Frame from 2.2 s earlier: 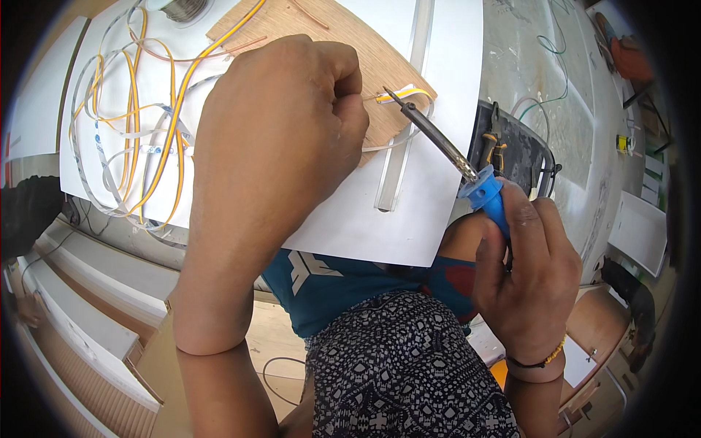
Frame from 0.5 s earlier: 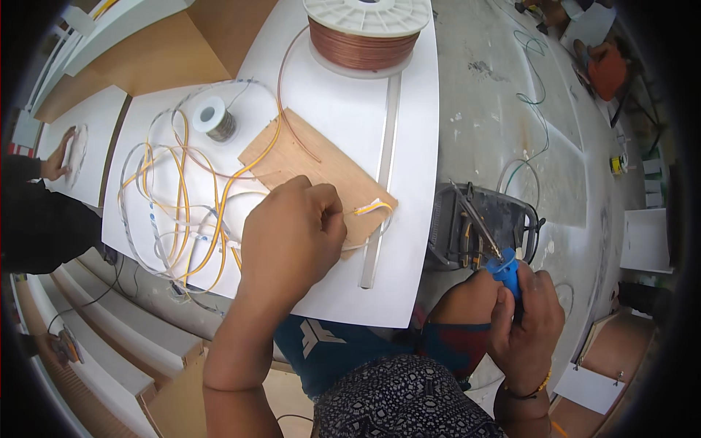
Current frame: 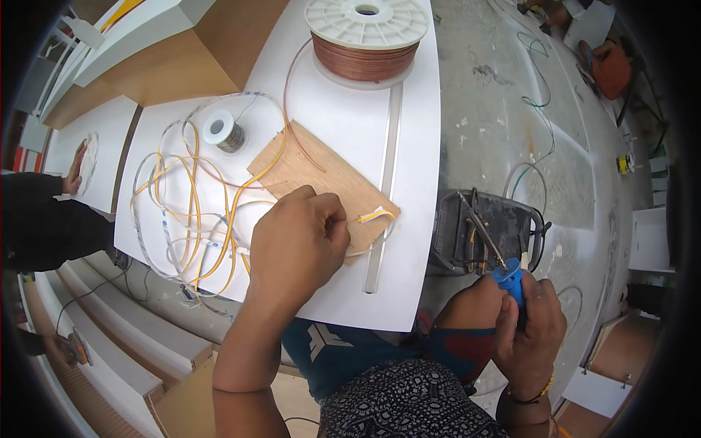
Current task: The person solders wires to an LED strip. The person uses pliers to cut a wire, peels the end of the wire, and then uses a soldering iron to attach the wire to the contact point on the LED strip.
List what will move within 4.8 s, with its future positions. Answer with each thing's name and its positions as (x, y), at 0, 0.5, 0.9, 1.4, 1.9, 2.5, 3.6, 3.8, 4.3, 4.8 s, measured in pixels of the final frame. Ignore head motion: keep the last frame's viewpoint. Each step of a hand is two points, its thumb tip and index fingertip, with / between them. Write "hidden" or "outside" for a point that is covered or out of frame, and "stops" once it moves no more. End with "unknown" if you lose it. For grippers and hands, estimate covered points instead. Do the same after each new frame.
blue-handled soldering iron: (503, 265) (503, 273) (491, 288) (586, 215) (573, 216) hidden (502, 260) (478, 270) (433, 275) (418, 277)
left hand: (335, 226)/(330, 226) (331, 221)/(325, 222) (316, 220)/(309, 219) (309, 207)/(304, 208) (347, 196)/(342, 196) (363, 197)/(361, 179) (336, 223)/(335, 216) (338, 221)/(333, 217) (336, 227)/(332, 224) (334, 225)/(329, 223)
right hand: (510, 300)/(521, 272) (511, 308)/(522, 283) (487, 317)/(509, 292) (576, 226)/(579, 219) (560, 227)/(561, 216) (553, 211)/(552, 206) (497, 290)/(490, 273) (473, 302)/(472, 283) (438, 306)/(447, 284) (428, 308)/(438, 282)

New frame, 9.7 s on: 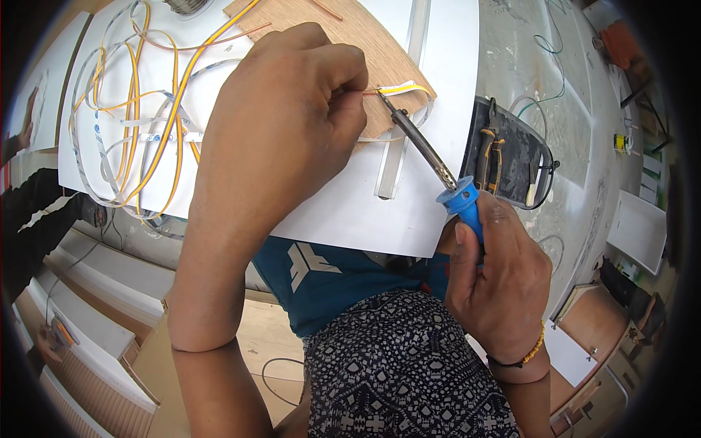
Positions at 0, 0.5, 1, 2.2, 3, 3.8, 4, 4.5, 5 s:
blue-handled soldering iron: (453, 186) (456, 186) (453, 184) (453, 185) (452, 185) (460, 188) (457, 187) (489, 187) (555, 178)
thin copper-colored lead wire: (368, 93) (370, 93) (374, 91) (369, 92) (371, 93) (376, 90) (371, 94) (376, 85) (382, 78)
right hand: (460, 233)/(478, 194) (462, 232)/(480, 194) (461, 231)/(478, 193) (461, 231)/(477, 193) (459, 232)/(476, 194) (463, 233)/(481, 195) (466, 232)/(481, 196) (492, 232)/(505, 198) (550, 198)/(546, 189)

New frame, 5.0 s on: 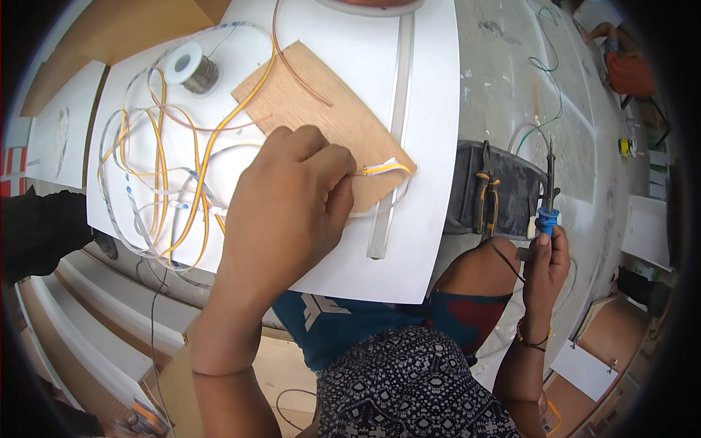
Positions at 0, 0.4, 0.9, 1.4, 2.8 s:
blue-handled soldering iron: (548, 212) (547, 200) (529, 188) (517, 174) (528, 193)
thin copper-colored lead wire: (357, 173) (335, 181) stops
left hand: (337, 181)/(340, 173) (320, 211)/(321, 172) (375, 282)/(391, 272) (391, 268)/(394, 261) (307, 226)/(300, 205)
right hand: (543, 233)/(540, 223) (538, 217)/(532, 214) (521, 193)/(522, 196) (513, 186)/(518, 189) (511, 179)/(529, 164)

